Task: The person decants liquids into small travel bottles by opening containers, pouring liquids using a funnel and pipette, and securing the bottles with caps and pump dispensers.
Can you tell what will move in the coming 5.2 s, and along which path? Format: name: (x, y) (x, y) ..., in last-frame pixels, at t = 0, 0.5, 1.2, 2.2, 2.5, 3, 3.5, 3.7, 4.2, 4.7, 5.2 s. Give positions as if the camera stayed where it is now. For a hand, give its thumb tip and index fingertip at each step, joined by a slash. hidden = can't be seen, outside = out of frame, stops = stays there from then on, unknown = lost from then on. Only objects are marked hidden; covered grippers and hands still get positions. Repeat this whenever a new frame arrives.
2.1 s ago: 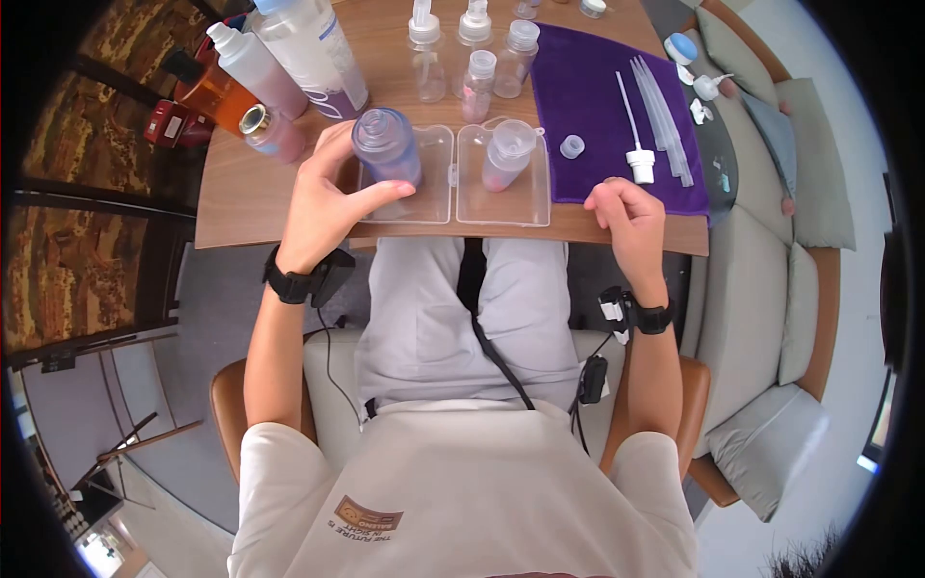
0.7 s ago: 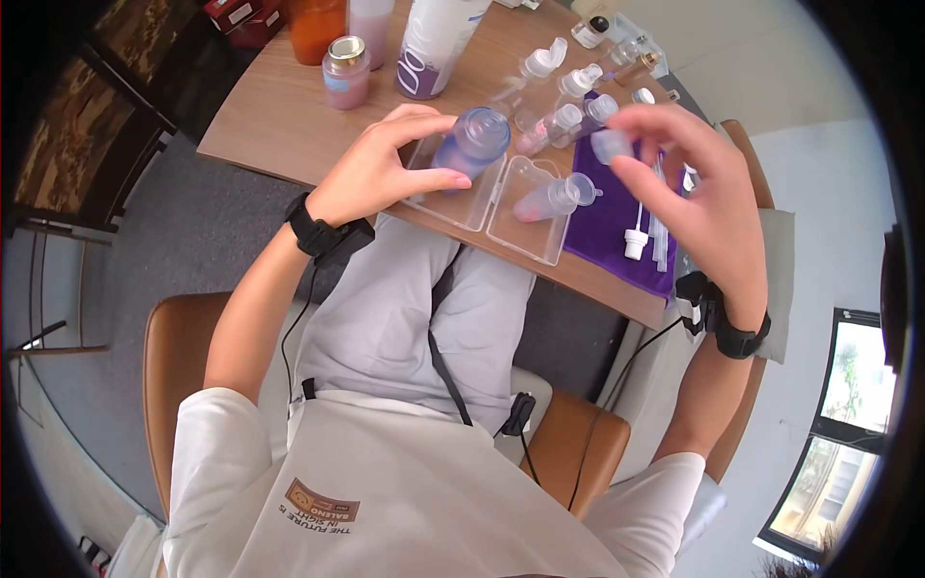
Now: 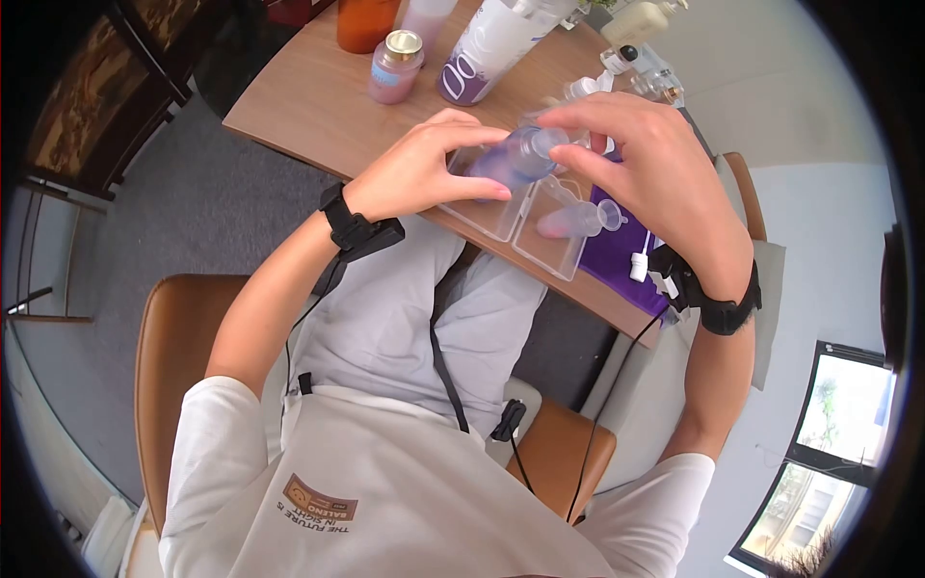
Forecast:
white pump dispenser with tube: (640, 266) (640, 266) (639, 266) (696, 235) (692, 211) (702, 131) (562, 139) (555, 139) stops
small translucent screw cap: (549, 143) (660, 150) (612, 242) stops
right hand: (568, 148)/(560, 123) (662, 162)/(665, 145) (640, 255)/(657, 247) (697, 255)/(705, 227) (694, 230)/(701, 202) (710, 155)/(706, 113) (576, 146)/(576, 118) (566, 141)/(582, 120) (553, 159)/(569, 122) (558, 167)/(552, 118) (560, 158)/(565, 120)

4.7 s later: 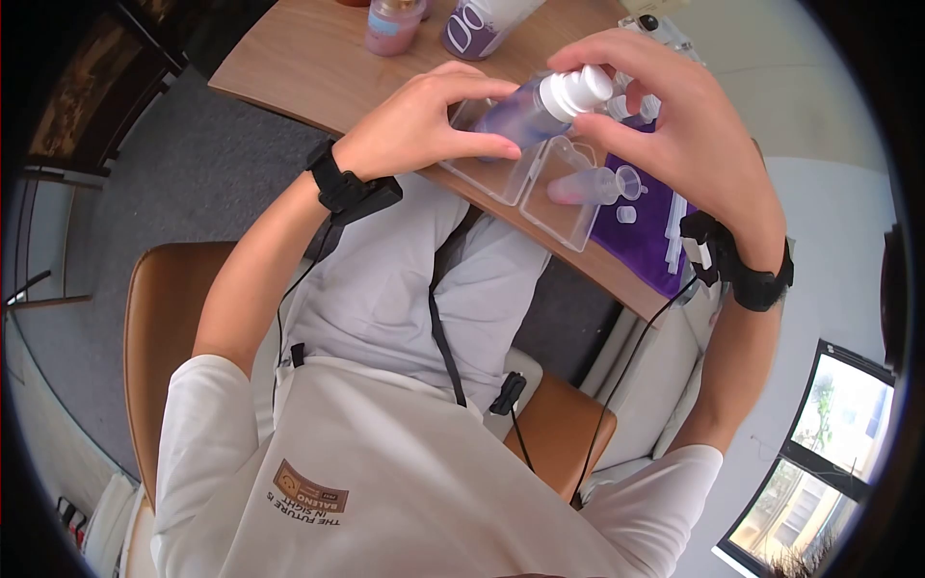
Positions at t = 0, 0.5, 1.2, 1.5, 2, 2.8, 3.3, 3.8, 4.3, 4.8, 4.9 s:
translucent blue bottle: (520, 118) (518, 119) (518, 117) (520, 117) (518, 117) (519, 117) (522, 116) (528, 120) (542, 118) (556, 118) (528, 85)
white pump dispenser with tube: (575, 91) (570, 87) (569, 86) (572, 86) (569, 91) (571, 89) (571, 92) (575, 94) (586, 95) (603, 92) (564, 12)
left hand: (505, 156)/(512, 96) (504, 156)/(517, 96) (512, 158)/(515, 96) (508, 156)/(515, 95) (510, 157)/(513, 96) (511, 159)/(512, 96) (503, 156)/(512, 96) (512, 160)/(517, 96) (518, 158)/(526, 93) (523, 155)/(532, 86) (484, 121)/(486, 45)
right hand: (577, 123)/(572, 67) (580, 115)/(586, 74) (560, 111)/(577, 67) (571, 112)/(585, 72) (555, 115)/(576, 70) (558, 123)/(580, 71) (696, 133)/(690, 103) (665, 237)/(655, 226) (651, 240)/(642, 232) stops

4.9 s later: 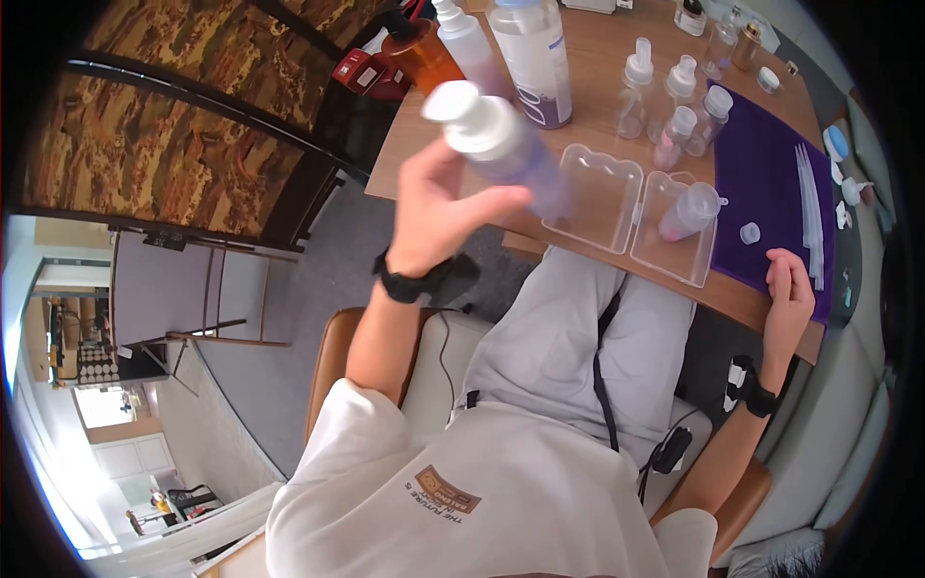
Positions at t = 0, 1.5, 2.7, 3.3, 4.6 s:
translucent blue bottle: (520, 162) (425, 109) stops
white pump dispenser with tube: (470, 117) (393, 76) stops
left hand: (525, 195)/(512, 131) (432, 116)/(421, 92) (488, 151)/(463, 192) (499, 160)/(473, 198) (510, 167)/(481, 200)

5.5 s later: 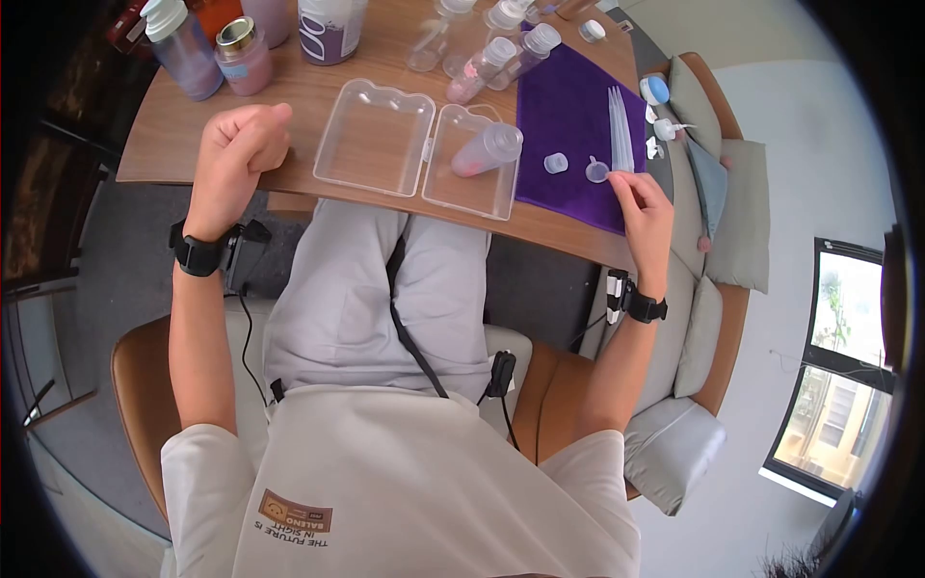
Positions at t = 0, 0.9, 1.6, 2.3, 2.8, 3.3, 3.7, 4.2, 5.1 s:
small translucent screw cap: (555, 163) (559, 163) (532, 128) (517, 133) (516, 131) (515, 130) (513, 136) (505, 137) (502, 137)
right hand: (615, 179)/(614, 175) (564, 171)/(568, 150) (535, 145)/(525, 109) (521, 152)/(514, 113) (517, 147)/(522, 117) (509, 144)/(538, 133) (527, 140)/(539, 133) (539, 155)/(545, 137) (528, 159)/(534, 140)

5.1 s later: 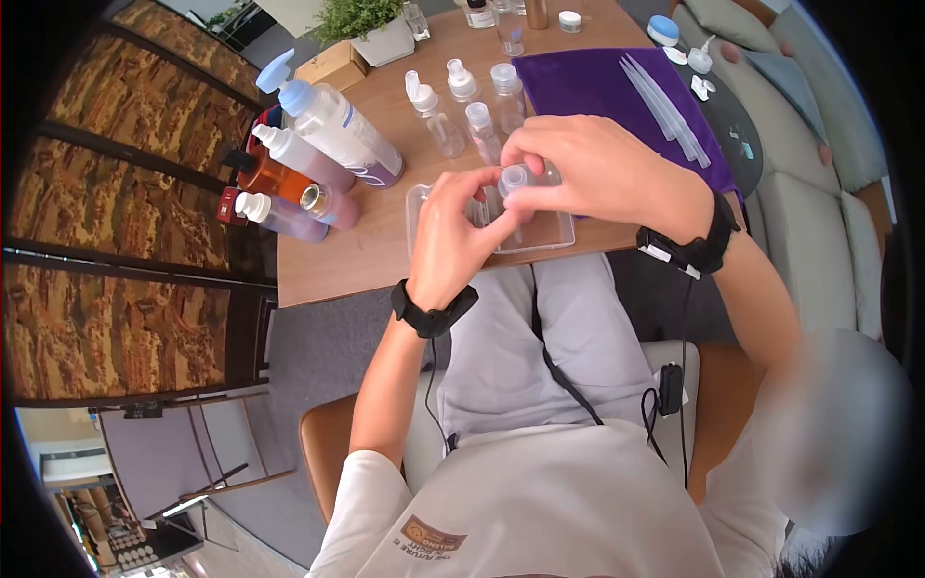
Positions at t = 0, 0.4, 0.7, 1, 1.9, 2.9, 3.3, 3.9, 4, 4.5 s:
small translucent screw cap: (515, 179) (540, 118) (530, 101) (520, 108) stops
small frosted bottle with pink liquid: (512, 202) (526, 152) (529, 125) (522, 133) stops
left hand: (522, 213)/(498, 179) (503, 243)/(481, 205) (494, 265)/(489, 240) (493, 261)/(491, 250) (477, 264)/(475, 240) (612, 263)/(587, 261) (631, 271)/(609, 264) (644, 278)/(619, 262) (649, 277)/(626, 259) (479, 275)/(443, 294)
right hand: (524, 190)/(529, 169) (540, 136)/(540, 114) (528, 109)/(536, 93) (516, 117)/(529, 103) (567, 154)/(576, 143) (615, 233)/(608, 211) (615, 228)/(607, 209) (621, 227)/(612, 208) (623, 226)/(615, 209) (599, 230)/(595, 213)

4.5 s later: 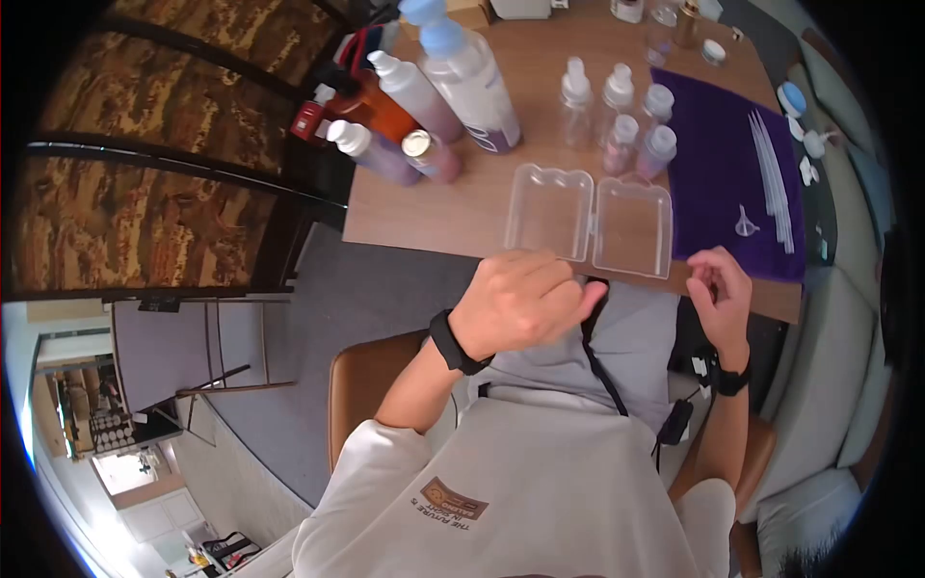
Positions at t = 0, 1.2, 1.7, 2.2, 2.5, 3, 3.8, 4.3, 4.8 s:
small empty clear bottle: (649, 117) (649, 117) (649, 117) (657, 119) (672, 85) (650, 232) (641, 221) stops
small translucent screw cap: (659, 100) (659, 100) (659, 100) (664, 101) (702, 67) (682, 211) (666, 209) stops
left hand: (589, 295)/(555, 306) (342, 125)/(333, 97) (336, 207)/(324, 184) (438, 273)/(429, 247) (463, 278)/(456, 253) (638, 269)/(628, 211) (643, 246)/(632, 198) (638, 239)/(631, 192) (644, 238)/(640, 192)
right hand: (689, 280)/(693, 264) (693, 273)/(697, 262) (692, 148)/(696, 143) (657, 104)/(668, 88) (697, 73)/(705, 51) (664, 221)/(691, 199) (655, 234)/(651, 194) (639, 228)/(644, 192) (662, 232)/(653, 186)

